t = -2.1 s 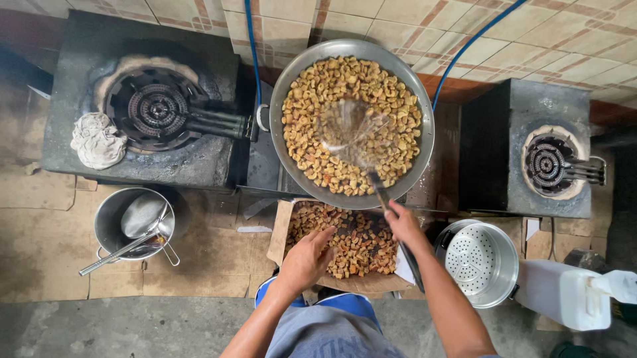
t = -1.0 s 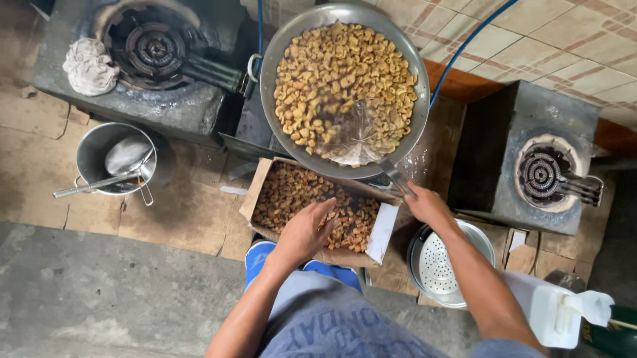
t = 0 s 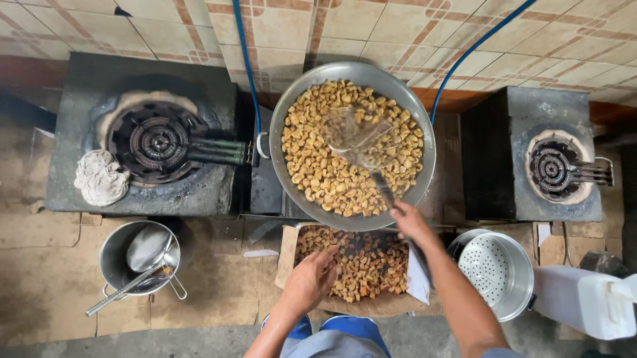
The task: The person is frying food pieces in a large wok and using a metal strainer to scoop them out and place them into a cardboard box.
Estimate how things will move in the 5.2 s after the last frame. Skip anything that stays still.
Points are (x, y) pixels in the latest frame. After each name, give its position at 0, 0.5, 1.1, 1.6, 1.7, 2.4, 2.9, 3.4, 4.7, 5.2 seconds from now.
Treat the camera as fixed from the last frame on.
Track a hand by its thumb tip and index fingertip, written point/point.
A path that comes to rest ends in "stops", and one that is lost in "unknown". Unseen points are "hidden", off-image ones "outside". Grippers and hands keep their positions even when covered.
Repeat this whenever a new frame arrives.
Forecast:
long-handled metal wire strainer: (370, 164) (354, 174) (364, 187) (396, 195) (403, 181) (357, 167) (363, 179) (371, 185) (406, 156) (402, 163)
left hand: (336, 268)/(334, 248) (338, 271)/(334, 248) (357, 287)/(349, 262) (379, 299)/(370, 273) (373, 299)/(364, 274) (350, 276)/(345, 253) (357, 279)/(351, 253) (379, 295)/(369, 266) (460, 328)/(435, 302) (464, 321)/(438, 294)
right hand: (392, 211)/(395, 200) (384, 222)/(387, 209) (400, 218)/(399, 204) (441, 242)/(442, 227) (447, 235)/(448, 220) (380, 206)/(382, 195) (393, 217)/(395, 203) (405, 221)/(407, 202) (414, 186)/(415, 185) (432, 203)/(428, 199)

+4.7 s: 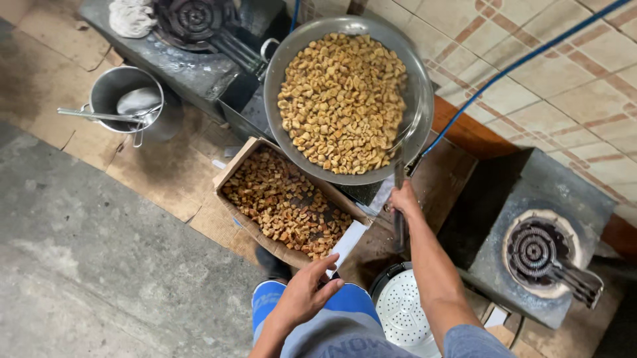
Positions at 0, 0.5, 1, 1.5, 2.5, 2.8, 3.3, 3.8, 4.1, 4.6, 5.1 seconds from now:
long-handled metal wire strainer: (401, 154) (388, 145) (381, 147) (430, 93) (421, 124) (406, 121) (413, 50) (384, 82) (426, 90) (402, 104) (378, 64)
left hand: (339, 284)/(334, 255) (343, 271)/(338, 241) (377, 250)/(370, 228) (433, 242)/(419, 222) (437, 238)/(420, 216) (460, 226)/(441, 206) (489, 185)/(468, 172) (498, 179)/(474, 168) (494, 179)/(471, 169) (505, 180)/(480, 169) (494, 179)/(469, 170)
right hand: (393, 186)/(395, 186) (395, 196)/(394, 192) (398, 199)/(397, 196) (472, 152)/(475, 134) (470, 176)/(462, 165) (446, 158)/(443, 156) (476, 75)/(470, 65) (440, 81)/(432, 78) (503, 91)/(489, 83) (457, 108)/(450, 106) (445, 48)/(440, 47)

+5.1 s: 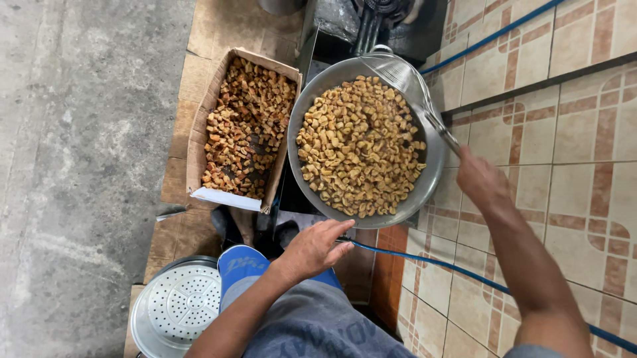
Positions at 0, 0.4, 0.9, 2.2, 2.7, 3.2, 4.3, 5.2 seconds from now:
long-handled metal wire strainer: (422, 104) (393, 123) (419, 191) (381, 157) (374, 128) (382, 147) (369, 119) (351, 174)
left hand: (350, 247)/(350, 220) (339, 244)/(338, 219) (339, 245)/(340, 221) (233, 160)/(254, 144) (223, 123)/(242, 111) (232, 131)/(251, 118) outside/(250, 6) (209, 12)/(236, 26)
right hand: (465, 161)/(464, 160) (438, 154)/(438, 144) (460, 274)/(459, 260) (343, 182)/(342, 185) (322, 175)/(328, 172) (329, 188)/(343, 187) (297, 123)/(311, 138) (268, 155)/(282, 172)

